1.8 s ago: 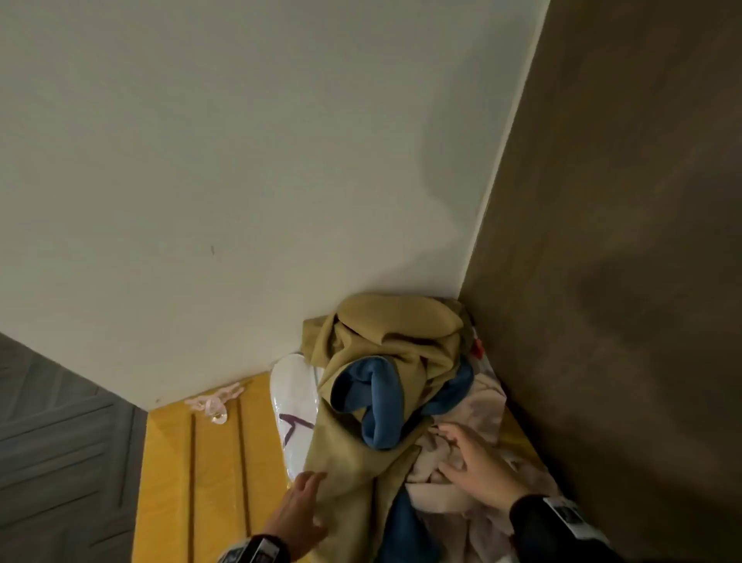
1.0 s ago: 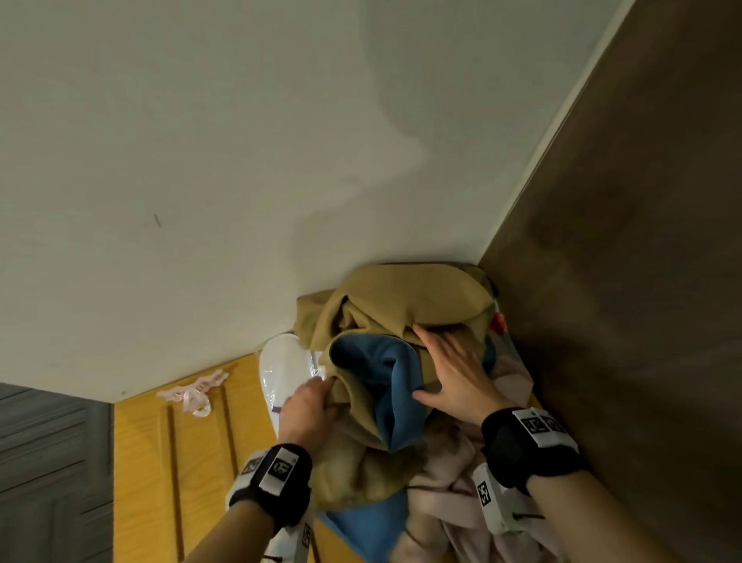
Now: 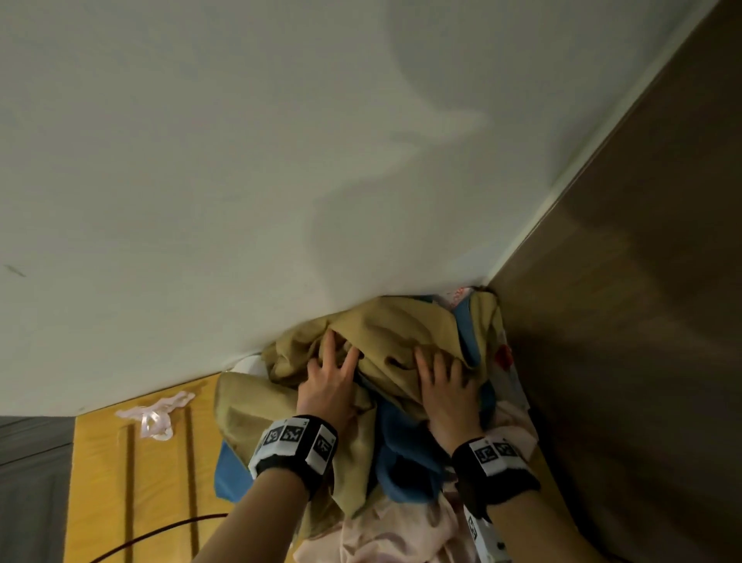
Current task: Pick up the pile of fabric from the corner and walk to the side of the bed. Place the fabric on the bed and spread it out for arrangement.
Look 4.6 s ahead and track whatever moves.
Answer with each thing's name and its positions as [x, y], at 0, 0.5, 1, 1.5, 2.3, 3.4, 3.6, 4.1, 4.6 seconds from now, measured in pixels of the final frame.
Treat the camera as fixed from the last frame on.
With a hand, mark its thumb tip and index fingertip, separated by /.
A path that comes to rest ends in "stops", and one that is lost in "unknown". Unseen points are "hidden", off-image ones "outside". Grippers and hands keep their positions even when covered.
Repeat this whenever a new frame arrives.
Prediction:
tan and blue fabric runner: [371, 389] [375, 401] [401, 524] hidden hidden hidden hidden hidden hidden
left hand: [356, 396]/[351, 342] [348, 399]/[348, 348] [391, 451]/[385, 372] unknown
right hand: [429, 399]/[420, 347] [418, 392]/[424, 351] [473, 459]/[505, 383] unknown

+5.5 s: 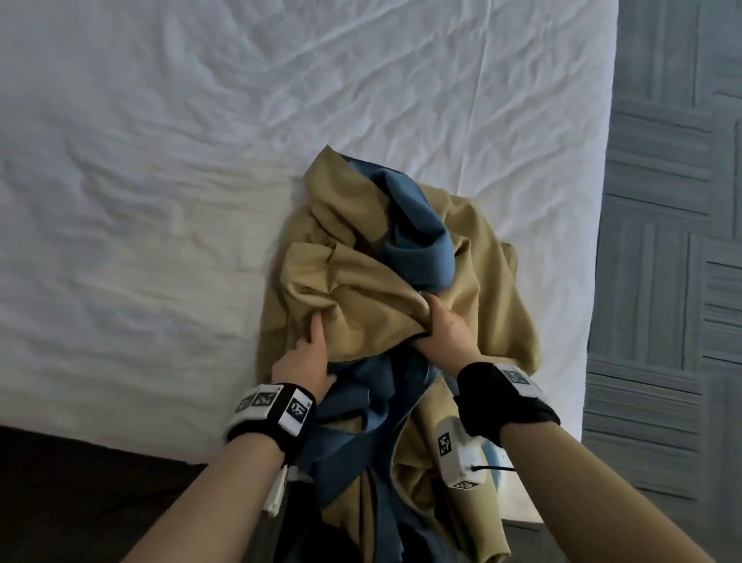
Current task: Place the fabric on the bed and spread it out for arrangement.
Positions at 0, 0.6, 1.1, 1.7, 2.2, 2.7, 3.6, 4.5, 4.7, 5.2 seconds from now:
tan and blue fabric runner: [388, 331] [400, 281] [397, 299] [401, 301] [409, 281] [399, 290] [420, 244] [402, 215] [422, 188] [405, 206]
left hand: [337, 374]/[317, 308] [313, 148]/[328, 101] [384, 318]/[344, 271] [343, 270]/[353, 260] [391, 175]/[341, 127] [386, 316]/[323, 261] [364, 32]/[361, 9] [381, 209]/[371, 192] [425, 43]/[382, 29] [379, 335]/[356, 313]
right hand: [406, 337]/[419, 294] [480, 169]/[469, 161] [439, 281]/[465, 247] [494, 293]/[507, 251] [501, 315]/[499, 298] [443, 287]/[487, 255] [511, 358]/[493, 350] [398, 320]/[441, 251] [433, 260]/[495, 194] [416, 325]/[414, 323]

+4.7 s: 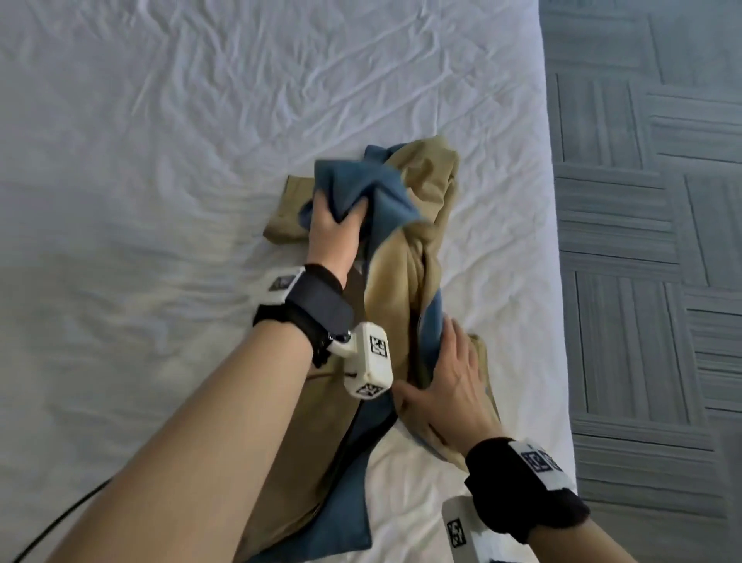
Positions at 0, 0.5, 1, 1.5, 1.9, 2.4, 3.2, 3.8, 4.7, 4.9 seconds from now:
tan and blue fabric runner: [377, 313] [372, 313] [364, 328] [370, 366] [380, 423] [371, 430] [389, 441] [399, 439] [377, 442] [373, 439]
left hand: [365, 199]/[331, 183] [357, 444]/[334, 419] [322, 480]/[319, 466] outside/[382, 501] [233, 549]/[231, 545] outside/[197, 533] outside [292, 488]/[290, 479] [215, 459]/[216, 445] [259, 488]/[247, 443]
right hand: [394, 379]/[445, 311] [390, 435]/[388, 432] [355, 501]/[352, 490] outside outside outside/[506, 544] outside [481, 515]/[491, 510] [514, 529]/[524, 527] [506, 544]/[523, 509]

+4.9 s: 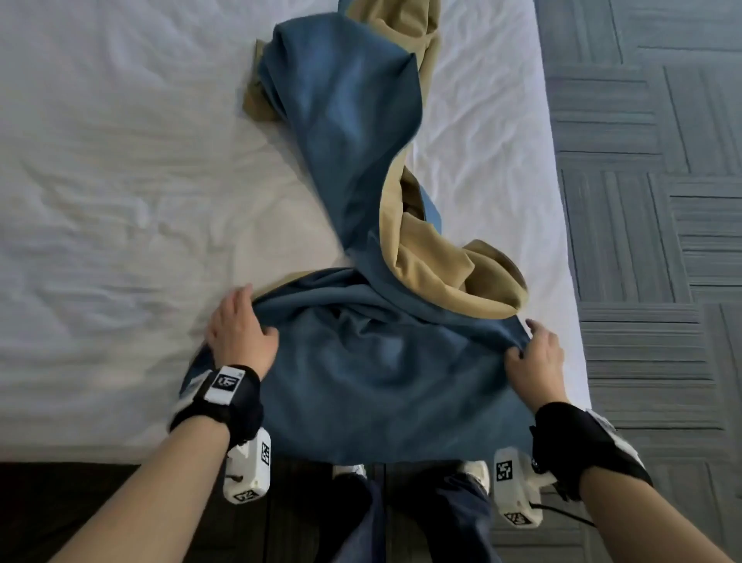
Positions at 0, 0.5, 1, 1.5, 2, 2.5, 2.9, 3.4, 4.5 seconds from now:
tan and blue fabric runner: [377, 273] [410, 259] [399, 266] [387, 227] [416, 193] [409, 195] [383, 175] [398, 104] [366, 57]
left hand: [267, 329]/[248, 289] [391, 287]/[379, 291] [459, 282]/[426, 301] [406, 270]/[417, 253] [474, 212]/[434, 205] [427, 203]/[400, 209] [418, 148]/[369, 182] [376, 106]/[361, 110] outside
right hand: [516, 353]/[530, 324] [540, 309]/[538, 263] [496, 259]/[461, 233] [429, 237]/[398, 234] [481, 65]/[462, 54] [434, 140]/[391, 128] [388, 78]/[343, 8] outside outside

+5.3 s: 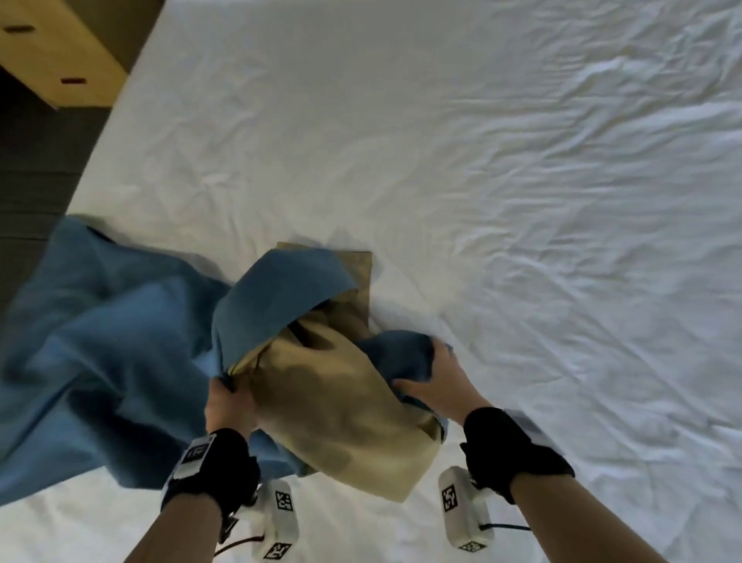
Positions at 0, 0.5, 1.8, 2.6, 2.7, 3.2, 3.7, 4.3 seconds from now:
tan and blue fabric runner: [238, 366] [199, 370] [435, 325] [517, 330] [528, 336] [637, 346] [679, 367] [664, 363]
left hand: [240, 384]/[236, 383] [214, 393]/[213, 393] [429, 353]/[428, 365] [576, 407]/[578, 416] [592, 412]/[593, 416] [674, 408]/[675, 433] outside [729, 458]/[739, 461]
right hand: [392, 381]/[430, 336] [356, 384]/[350, 338] outside [730, 420]/[717, 404] [722, 434]/[711, 418] outside outside outside

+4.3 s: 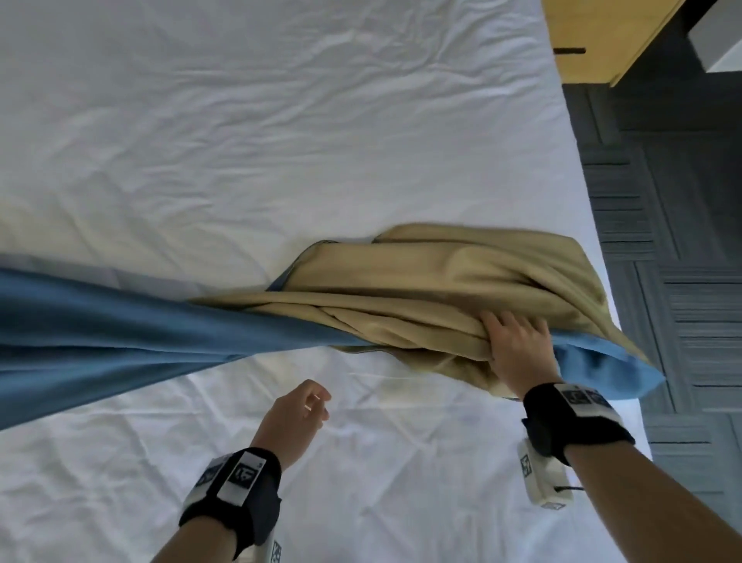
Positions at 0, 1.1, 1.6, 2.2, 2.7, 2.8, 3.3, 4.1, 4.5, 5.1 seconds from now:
tan and blue fabric runner: [313, 319] [389, 320] [402, 325] [422, 319] [438, 302] [436, 289] [383, 283] [452, 288] [408, 302] [282, 315]
left hand: [318, 400]/[329, 402] [435, 364]/[439, 366] [469, 366]/[469, 364] [483, 360]/[494, 301] [453, 279]/[457, 246] [448, 257]/[447, 225] [368, 239]/[368, 213] [458, 292]/[462, 262] [444, 320]/[449, 289] [287, 354]/[295, 348]
right hand: [499, 360]/[490, 330] [495, 361]/[505, 352] [684, 349]/[684, 344] [510, 366]/[520, 365] [493, 323]/[487, 318] [480, 314]/[476, 306] [498, 302]/[485, 305] outside [584, 345]/[588, 297] [368, 347]/[363, 328]

